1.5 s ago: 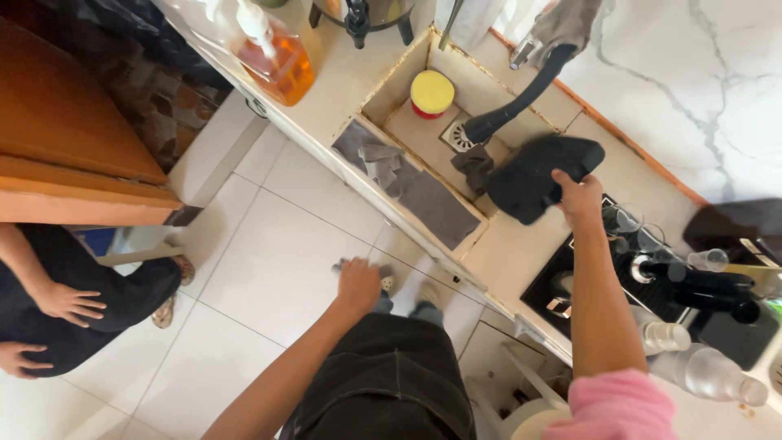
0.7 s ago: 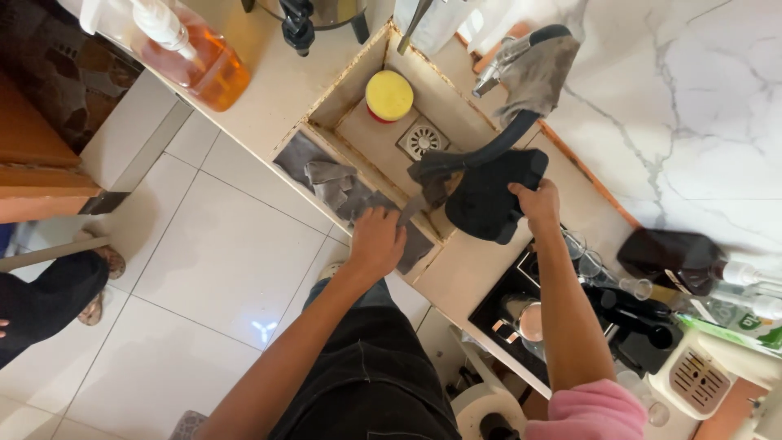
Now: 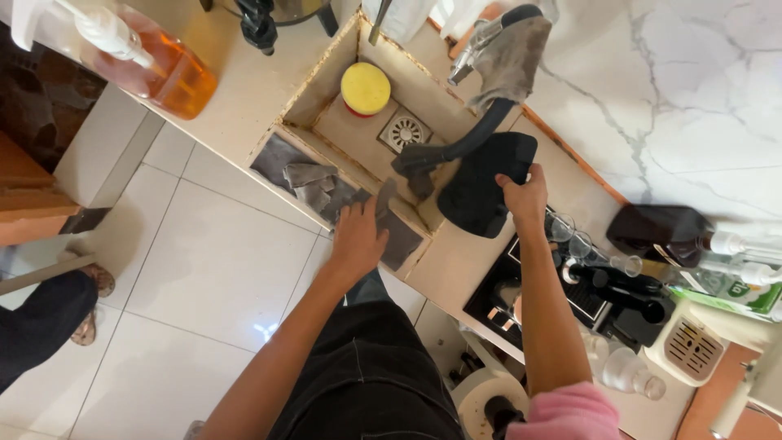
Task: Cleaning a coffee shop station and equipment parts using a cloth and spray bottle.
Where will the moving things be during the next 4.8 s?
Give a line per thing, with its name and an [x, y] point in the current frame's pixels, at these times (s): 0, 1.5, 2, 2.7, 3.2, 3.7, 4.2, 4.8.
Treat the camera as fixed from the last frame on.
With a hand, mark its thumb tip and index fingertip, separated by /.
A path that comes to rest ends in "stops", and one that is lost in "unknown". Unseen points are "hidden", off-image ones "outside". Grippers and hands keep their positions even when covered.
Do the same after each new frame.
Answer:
black rubber tamping mat: [486, 183] [489, 189] [464, 167] [433, 163] [406, 176] [388, 140] [411, 142] [439, 169]
dark gray cleaning cloth: [376, 204] [412, 207] [401, 199] stops
left hand: [385, 229]/[375, 199] [392, 186]/[401, 181] [452, 91]/[452, 68] [457, 56]/[453, 89] [393, 151]/[386, 146] [407, 133]/[400, 121] [404, 147]/[404, 131] [419, 128]/[415, 139]
right hand: [501, 178]/[522, 172] [524, 189]/[528, 174] [470, 153]/[478, 157] [417, 151]/[427, 138] [403, 156]/[406, 143] [419, 174]/[414, 139] [405, 165]/[412, 123] [458, 186]/[464, 147]

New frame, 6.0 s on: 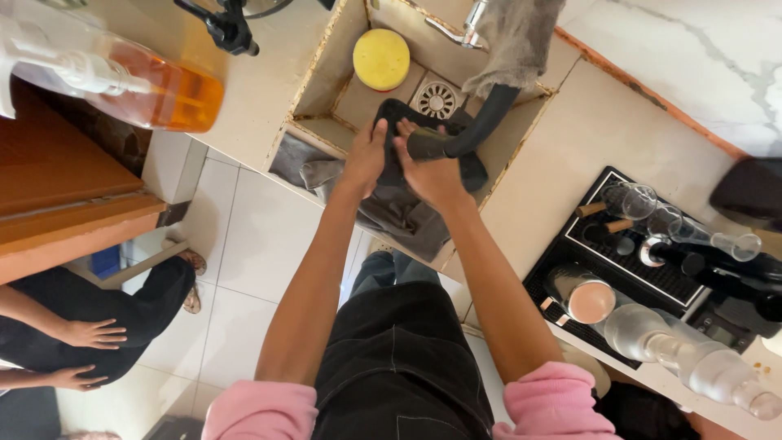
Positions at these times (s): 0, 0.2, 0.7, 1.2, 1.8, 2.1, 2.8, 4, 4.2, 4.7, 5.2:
black rubber tamping mat: [428, 149] [431, 149] [427, 129] [453, 118] [452, 133] [458, 124] [457, 147] [434, 134] [408, 129] [382, 134] [460, 159]
left hand: [381, 121]/[384, 120] [382, 119]/[381, 115] [375, 123]/[383, 113] [463, 127]/[441, 108] [433, 108]/[440, 129] [425, 140]/[432, 130] [403, 125]/[396, 106] [382, 111]/[384, 118] [353, 111]/[355, 106] [331, 124]/[326, 106] [409, 160]/[407, 150]
right hand: [399, 147]/[396, 128] [410, 144]/[403, 133] [473, 146]/[488, 127] [480, 137]/[477, 132] [457, 164]/[455, 157] [474, 156]/[473, 148] [503, 170]/[489, 161] [477, 169]/[483, 150] [447, 160]/[454, 154] [435, 187]/[425, 167] [484, 172]/[512, 135]

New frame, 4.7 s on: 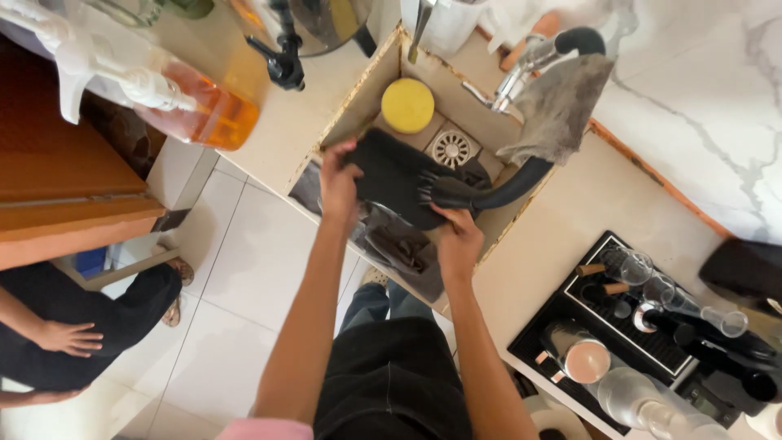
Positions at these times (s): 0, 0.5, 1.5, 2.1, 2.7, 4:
black rubber tamping mat: [401, 178] [473, 208] [519, 202] [476, 193] [448, 187] [481, 255]
left hand: [354, 163]/[352, 147] [421, 203]/[420, 193] [461, 165]/[462, 163] [439, 140]/[435, 152] [422, 133]/[427, 111] [451, 220]/[462, 215]
right hand: [446, 232]/[438, 214] [495, 225]/[523, 193] [541, 243]/[572, 216] [514, 211]/[495, 205] [470, 217]/[458, 203] [526, 225]/[527, 220]

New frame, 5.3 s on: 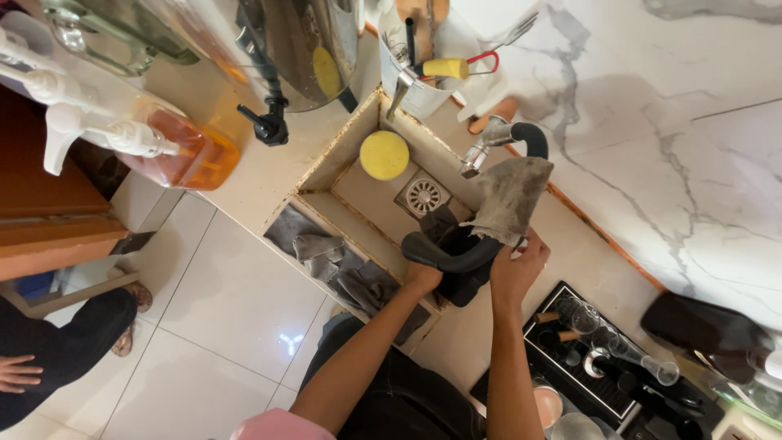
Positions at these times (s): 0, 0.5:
left hand: [444, 254]/[443, 250] [402, 259]/[407, 258]
right hand: [512, 239]/[529, 226] [397, 258]/[400, 249]

